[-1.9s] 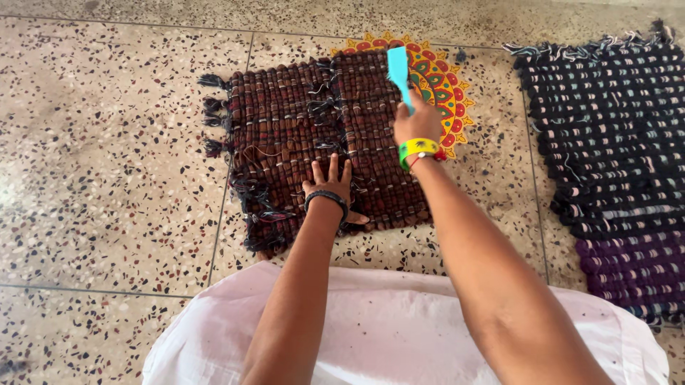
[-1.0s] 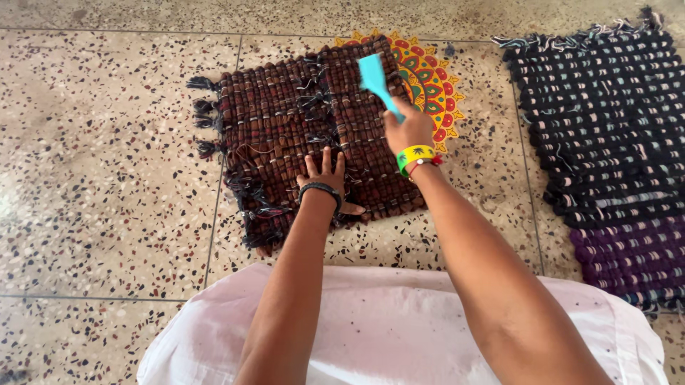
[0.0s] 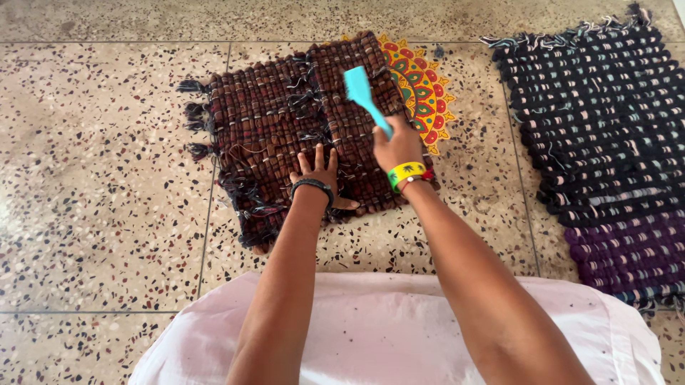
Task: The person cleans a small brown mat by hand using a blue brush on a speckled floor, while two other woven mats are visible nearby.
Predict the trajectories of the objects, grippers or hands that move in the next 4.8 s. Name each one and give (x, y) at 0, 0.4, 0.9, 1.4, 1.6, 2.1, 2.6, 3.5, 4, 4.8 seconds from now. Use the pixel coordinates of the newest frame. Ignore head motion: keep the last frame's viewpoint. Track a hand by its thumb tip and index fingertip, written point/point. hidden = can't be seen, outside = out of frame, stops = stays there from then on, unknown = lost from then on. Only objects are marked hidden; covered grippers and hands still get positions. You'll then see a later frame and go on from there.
blue brush: (364, 97) (344, 111) (351, 113) (354, 117) (391, 108) (389, 109) (391, 110) (407, 116) (406, 117) (378, 128)
brown woven mat: (310, 137) (312, 135) (313, 133) (314, 131) (312, 129) (313, 126) (312, 125) (309, 122) (309, 118) (306, 114)
right hand: (375, 128)/(381, 122) (361, 140)/(369, 143) (366, 143)/(375, 147) (372, 145)/(381, 148) (396, 139)/(406, 141) (396, 141)/(405, 145) (399, 144)/(406, 150) (404, 151)/(413, 159) (406, 151)/(414, 161) (393, 164)/(400, 172)

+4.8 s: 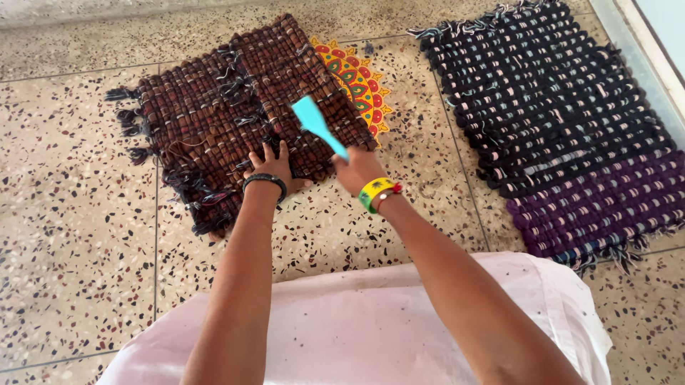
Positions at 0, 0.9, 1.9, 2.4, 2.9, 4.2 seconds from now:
blue brush: (318, 126) (306, 139) (335, 156) (341, 163) (347, 172) (320, 193)
brown woven mat: (246, 122) (246, 125) (253, 135) (253, 135) (258, 144) (259, 145)
left hand: (313, 186)/(283, 142) (313, 187)/(284, 143) (317, 197)/(288, 152) (315, 203)/(288, 159) (317, 209)/(289, 164) (318, 210)/(290, 166)
right hand: (337, 159)/(347, 166) (331, 167)/(339, 174) (354, 187)/(365, 194) (360, 197)/(370, 205) (362, 204)/(371, 214) (352, 224)/(360, 229)

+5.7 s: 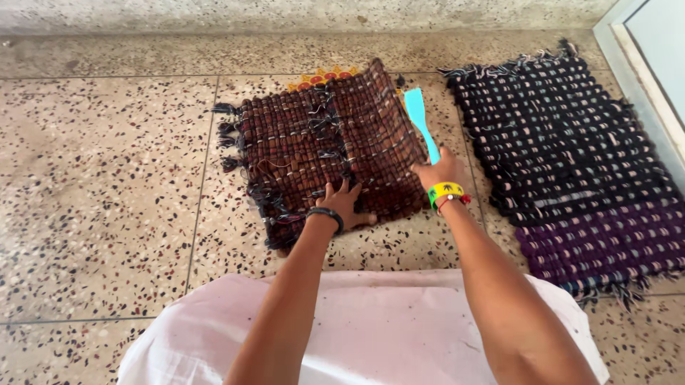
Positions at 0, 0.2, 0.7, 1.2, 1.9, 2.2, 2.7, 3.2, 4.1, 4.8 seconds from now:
blue brush: (421, 122) (388, 109) (302, 129) (316, 148) (371, 144) (373, 145) (307, 123) (313, 118) (358, 102) (355, 106)
brown woven mat: (331, 154) (324, 151) (306, 149) (292, 159) (337, 155) (340, 158) (348, 156) (345, 156) hidden (343, 157)
left hand: (373, 217)/(357, 184) (366, 170)/(353, 165) (312, 158)/(309, 156) (279, 191)/(265, 179) (341, 199)/(317, 162) (347, 218)/(325, 174) (347, 223)/(330, 178) (345, 222)/(325, 173) unknown
right hand: (411, 168)/(431, 164) (389, 162)/(409, 153) (321, 170)/(339, 166) (330, 190)/(341, 183) (390, 180)/(398, 170) (387, 182)/(400, 171) (318, 148)/(328, 150) (324, 145)/(331, 148) (356, 128)/(363, 137) (358, 133)/(366, 141)

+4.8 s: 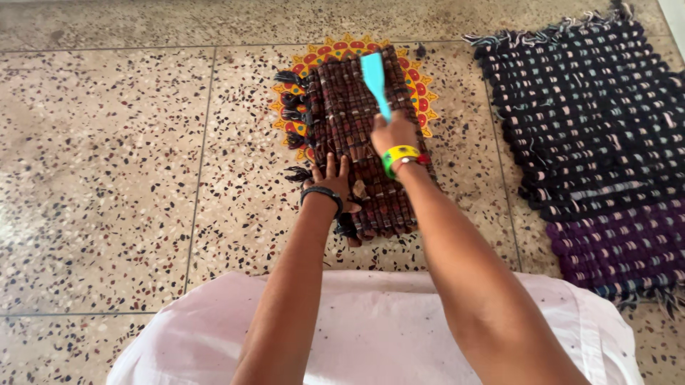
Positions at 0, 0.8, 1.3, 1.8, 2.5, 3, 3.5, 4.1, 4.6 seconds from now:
blue brush: (377, 86) (386, 92) (391, 96) (391, 100) (389, 109) (391, 112) (371, 121) (388, 118) (366, 130)
brown woven mat: (362, 143) (361, 140) (361, 137) (359, 133) (359, 129) (367, 129) (365, 123) (363, 120) (361, 115)
right hand: (379, 117)/(388, 125) (392, 122)/(401, 127) (394, 129)/(403, 131) (397, 130)/(406, 133) (399, 141)/(409, 148) (393, 146)/(404, 150) (385, 148)/(392, 164) (397, 148)/(405, 163) (384, 160)/(392, 176)

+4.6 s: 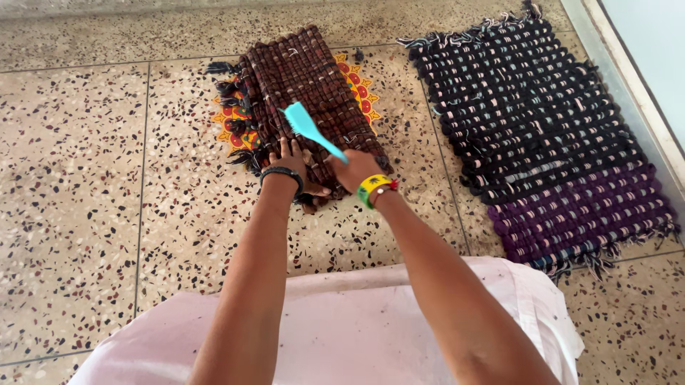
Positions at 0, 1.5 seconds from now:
right hand: (333, 158)/(342, 173) (344, 165)/(352, 183)

